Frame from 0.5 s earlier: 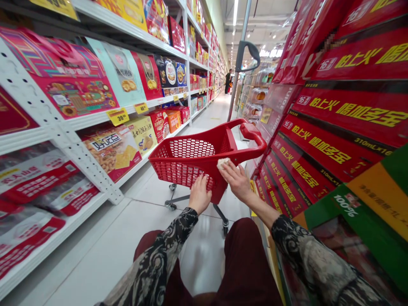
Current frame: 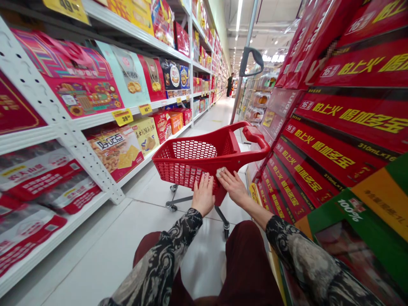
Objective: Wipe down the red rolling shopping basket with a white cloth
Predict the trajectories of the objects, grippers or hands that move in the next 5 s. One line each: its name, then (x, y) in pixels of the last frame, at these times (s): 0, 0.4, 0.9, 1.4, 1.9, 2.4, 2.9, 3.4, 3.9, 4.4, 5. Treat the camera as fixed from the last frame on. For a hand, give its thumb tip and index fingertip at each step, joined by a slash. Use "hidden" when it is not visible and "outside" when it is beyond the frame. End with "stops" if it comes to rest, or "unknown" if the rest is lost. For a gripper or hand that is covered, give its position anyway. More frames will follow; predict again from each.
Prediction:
red rolling shopping basket: (206, 166) (205, 165) (206, 164) (206, 164) (207, 164) (207, 163) (208, 162) (209, 163) (210, 161) (210, 161) (208, 156)
white cloth: (221, 173) (224, 170) (220, 179) (223, 173) (224, 164) (213, 158) (203, 166) (197, 173) (191, 171) (181, 166) (171, 164)
left hand: (212, 195)/(213, 176) (217, 192)/(215, 175) (219, 176)/(221, 172) (215, 190)/(212, 176) (210, 191)/(207, 176) (205, 192)/(204, 176) (200, 194)/(198, 178) (192, 192)/(190, 176) (185, 190)/(182, 174) (177, 189)/(175, 173) unknown
right hand: (227, 182)/(217, 176) (231, 178)/(222, 171) (223, 186)/(216, 176) (227, 184)/(219, 180) (228, 176)/(220, 169) (216, 170)/(209, 162) (206, 179)/(199, 171) (200, 182)/(194, 177) (194, 182)/(188, 176) (184, 174)/(178, 169) (176, 174)/(169, 169)

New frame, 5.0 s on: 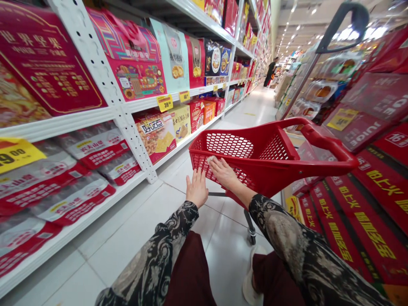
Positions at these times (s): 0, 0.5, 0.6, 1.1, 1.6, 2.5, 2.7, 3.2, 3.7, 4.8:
red rolling shopping basket: (254, 160) (254, 160) (254, 160) (254, 160) (254, 160) (247, 161) (247, 160) (244, 161) (246, 161) (242, 161)
white cloth: (211, 161) (199, 150) (198, 155) (193, 154) (203, 152) (235, 173) (236, 167) (246, 178) (260, 177) (306, 164)
right hand: (215, 172)/(208, 166) (201, 162)/(195, 156) (201, 166)/(196, 160) (195, 165)/(190, 159) (206, 165)/(199, 158) (237, 184)/(230, 176) (239, 180)/(232, 171) (250, 189)/(243, 180) (263, 188)/(256, 179) (315, 173)/(308, 159)

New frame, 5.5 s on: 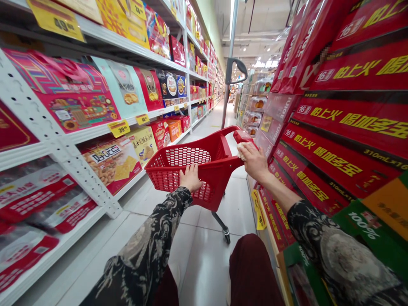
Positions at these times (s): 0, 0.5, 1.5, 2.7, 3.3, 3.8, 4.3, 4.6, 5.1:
red rolling shopping basket: (199, 169) (199, 173) (209, 183) (212, 209) (218, 206) (220, 216) (211, 213) (209, 209) (208, 211)
white cloth: (242, 151) (238, 158) (219, 176) (207, 207) (211, 215) (217, 224) (217, 232) (209, 244) (214, 233)
left hand: (201, 180)/(197, 164) (205, 188)/(202, 169) (186, 206)/(184, 186) (185, 268)/(180, 226) (199, 262)/(194, 226) (209, 277)/(215, 244) (200, 251)/(203, 235) (198, 258)/(206, 235) (205, 248)/(208, 226)
right hand: (244, 156)/(239, 146) (239, 160)/(236, 152) (221, 182)/(217, 173) (214, 215)/(207, 200) (218, 225)/(211, 208) (230, 233)/(217, 214) (229, 247)/(218, 224) (219, 260)/(209, 237) (220, 243)/(216, 221)

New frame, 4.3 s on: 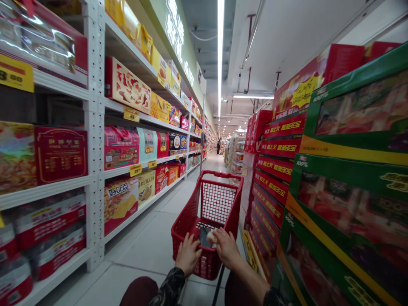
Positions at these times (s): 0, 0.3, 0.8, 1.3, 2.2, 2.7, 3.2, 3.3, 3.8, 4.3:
red rolling shopping basket: (208, 223) (207, 221) (206, 220) (208, 219) (209, 216) (211, 214) stops
white cloth: (212, 237) (207, 243) (210, 232) (206, 228) (212, 240) (210, 242) (209, 243) (207, 241) (210, 243) (197, 237)
left hand: (200, 251)/(201, 244) (199, 259)/(204, 245) (204, 246)/(206, 234) unknown
right hand: (220, 247)/(212, 232) (214, 254)/(207, 240) (214, 237)/(211, 226) (214, 228)/(209, 227) (222, 246)/(218, 233) (223, 245)/(218, 232) (214, 254)/(213, 237) (216, 251)/(212, 235) (216, 254)/(213, 239) (215, 250)/(214, 238)

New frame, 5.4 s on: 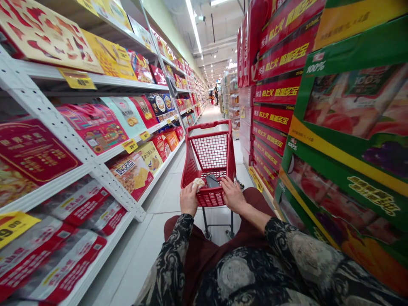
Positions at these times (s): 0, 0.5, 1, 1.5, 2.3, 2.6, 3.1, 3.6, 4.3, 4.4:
red rolling shopping basket: (209, 162) (208, 162) (208, 162) (209, 163) (207, 162) (204, 163) stops
white cloth: (198, 184) (216, 184) (204, 184) (210, 184) (213, 183) (200, 184) (201, 183) (203, 184) (213, 181) (214, 182)
left hand: (196, 192)/(199, 185) (214, 192)/(216, 182) (208, 191)/(208, 181) (212, 190)/(214, 182) (210, 189)/(213, 182) (197, 189)/(200, 181) (198, 191)/(202, 183) (204, 191)/(208, 182) (214, 190)/(218, 182) (215, 190)/(219, 181)
right hand: (226, 195)/(219, 182) (226, 195)/(220, 182) (226, 195)/(220, 182) (230, 192)/(225, 175) (222, 185)/(219, 178) (221, 184)/(217, 178) (221, 185)/(218, 178) (224, 186)/(218, 177) stops

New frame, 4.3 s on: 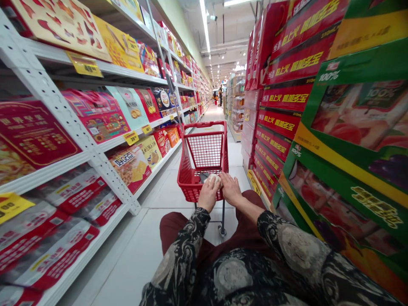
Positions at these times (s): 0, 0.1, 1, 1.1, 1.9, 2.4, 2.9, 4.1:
red rolling shopping basket: (203, 161) (203, 160) (203, 161) (203, 161) (203, 161) (203, 159) (202, 152) (207, 148)
white cloth: (214, 180) (214, 181) (192, 181) (192, 181) (199, 188) (206, 187) (212, 175) (214, 168)
left hand: (214, 189)/(218, 181) (215, 189)/(220, 181) (191, 188)/(193, 180) (193, 188)/(196, 180) (196, 196)/(190, 182) (188, 194)/(184, 180) (188, 184)/(188, 172) (189, 176)/(193, 165)
right hand: (225, 185)/(220, 174) (225, 186)/(220, 174) (223, 191)/(216, 178) (222, 191)/(215, 179) (201, 191)/(198, 181) (207, 186)/(202, 180) (213, 175)/(209, 170) (216, 168)/(212, 163)

